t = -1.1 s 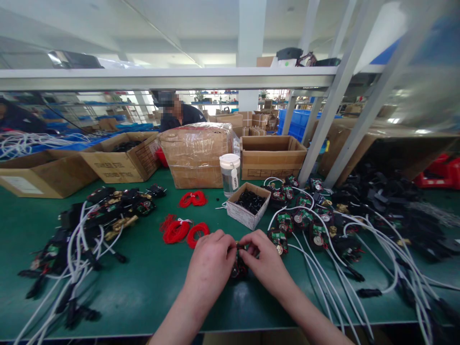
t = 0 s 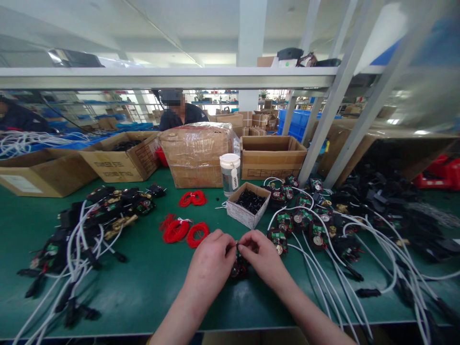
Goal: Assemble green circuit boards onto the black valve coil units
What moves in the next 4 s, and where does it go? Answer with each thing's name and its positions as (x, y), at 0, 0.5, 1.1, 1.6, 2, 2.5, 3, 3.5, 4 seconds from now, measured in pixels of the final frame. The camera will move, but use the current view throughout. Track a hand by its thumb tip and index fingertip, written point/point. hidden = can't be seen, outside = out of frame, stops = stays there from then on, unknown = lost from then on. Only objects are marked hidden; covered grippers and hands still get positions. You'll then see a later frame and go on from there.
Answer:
left hand: (230, 247)/(236, 251) (229, 247)/(233, 249) (226, 250)/(229, 251) (224, 257)/(228, 249) (224, 272)/(227, 249) (227, 274)/(227, 250) (235, 275)/(229, 249) (225, 282)/(228, 248) (232, 275)/(234, 244)
right hand: (241, 247)/(240, 247) (241, 246)/(242, 249) (241, 246)/(241, 250) (241, 246)/(241, 250) (242, 249)/(239, 248) (251, 265)/(238, 246) (250, 277)/(239, 244) (259, 253)/(246, 234) (240, 205)/(242, 202)

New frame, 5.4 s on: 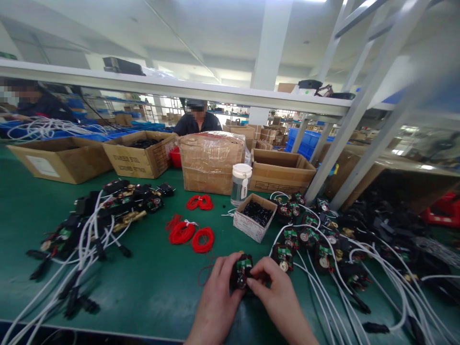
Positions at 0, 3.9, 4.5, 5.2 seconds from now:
left hand: (236, 287)/(242, 256) (234, 276)/(239, 252) (232, 282)/(240, 252) (232, 283)/(242, 252)
right hand: (250, 280)/(251, 282) (251, 272)/(249, 272) (249, 273)/(246, 275) (250, 269)/(248, 277)

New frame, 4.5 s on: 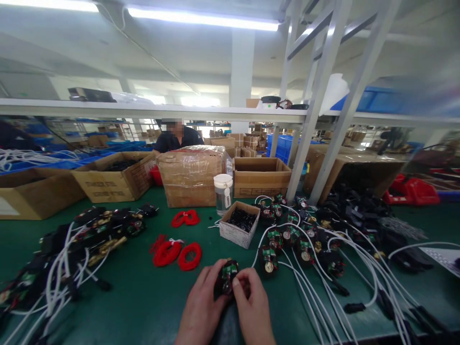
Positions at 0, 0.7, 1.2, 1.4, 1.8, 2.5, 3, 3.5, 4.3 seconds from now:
black valve coil unit with green board and white cable: (227, 278) (224, 278) (225, 280) (227, 280) (239, 289) (256, 278) (294, 264) (363, 253) (349, 258)
right hand: (236, 281)/(234, 283) (236, 276)/(235, 285) (238, 276)/(235, 282) (248, 280)/(244, 277) (269, 305)/(253, 274) (286, 254)/(273, 242) (342, 295)/(344, 305) (406, 235)/(394, 236) (385, 254)/(363, 233)

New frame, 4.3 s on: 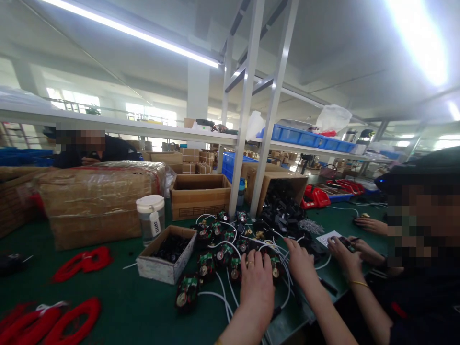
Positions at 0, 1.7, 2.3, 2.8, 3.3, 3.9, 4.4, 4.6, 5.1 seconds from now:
black valve coil unit with green board and white cable: hidden outside hidden hidden outside (147, 337) (153, 337) (149, 342) (145, 342)
left hand: (272, 281)/(268, 256) outside unknown

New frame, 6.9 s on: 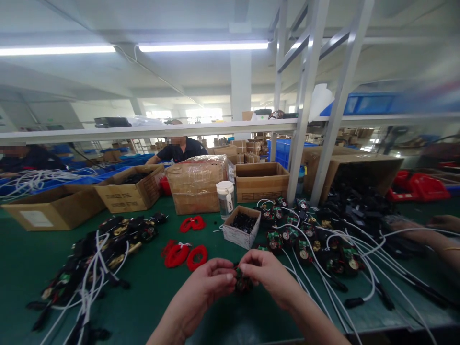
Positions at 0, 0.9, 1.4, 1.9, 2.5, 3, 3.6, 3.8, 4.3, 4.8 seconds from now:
thin red wire: (236, 272) (244, 298) (241, 271) (240, 266) (241, 263) stops
left hand: (236, 277)/(233, 266) (236, 307)/(241, 310) (234, 275)/(239, 278) (233, 269)/(237, 270) (234, 265)/(238, 269) (235, 267)/(235, 267) (235, 264)/(235, 267) (237, 262)/(237, 264) (237, 262)/(240, 264) (236, 266)/(240, 262)
right hand: (238, 267)/(240, 270) (257, 302)/(249, 305) (251, 274)/(246, 277) (250, 270)/(244, 268) (250, 264)/(246, 269) (250, 264)/(247, 267) (254, 265)/(251, 264) (250, 263)/(249, 264) (251, 261)/(249, 266) (252, 265)/(250, 264)

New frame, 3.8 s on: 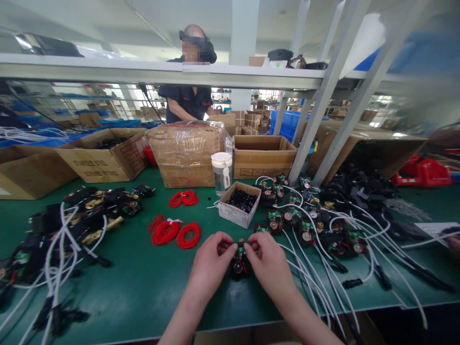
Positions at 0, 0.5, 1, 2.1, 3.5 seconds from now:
left hand: (234, 245)/(234, 245) (234, 245)/(237, 246) (232, 249)/(236, 243) (232, 263)/(235, 243) (235, 276)/(236, 243)
right hand: (248, 244)/(247, 246) (250, 243)/(247, 249) (251, 247)/(248, 246) (255, 265)/(245, 242) (251, 276)/(245, 243)

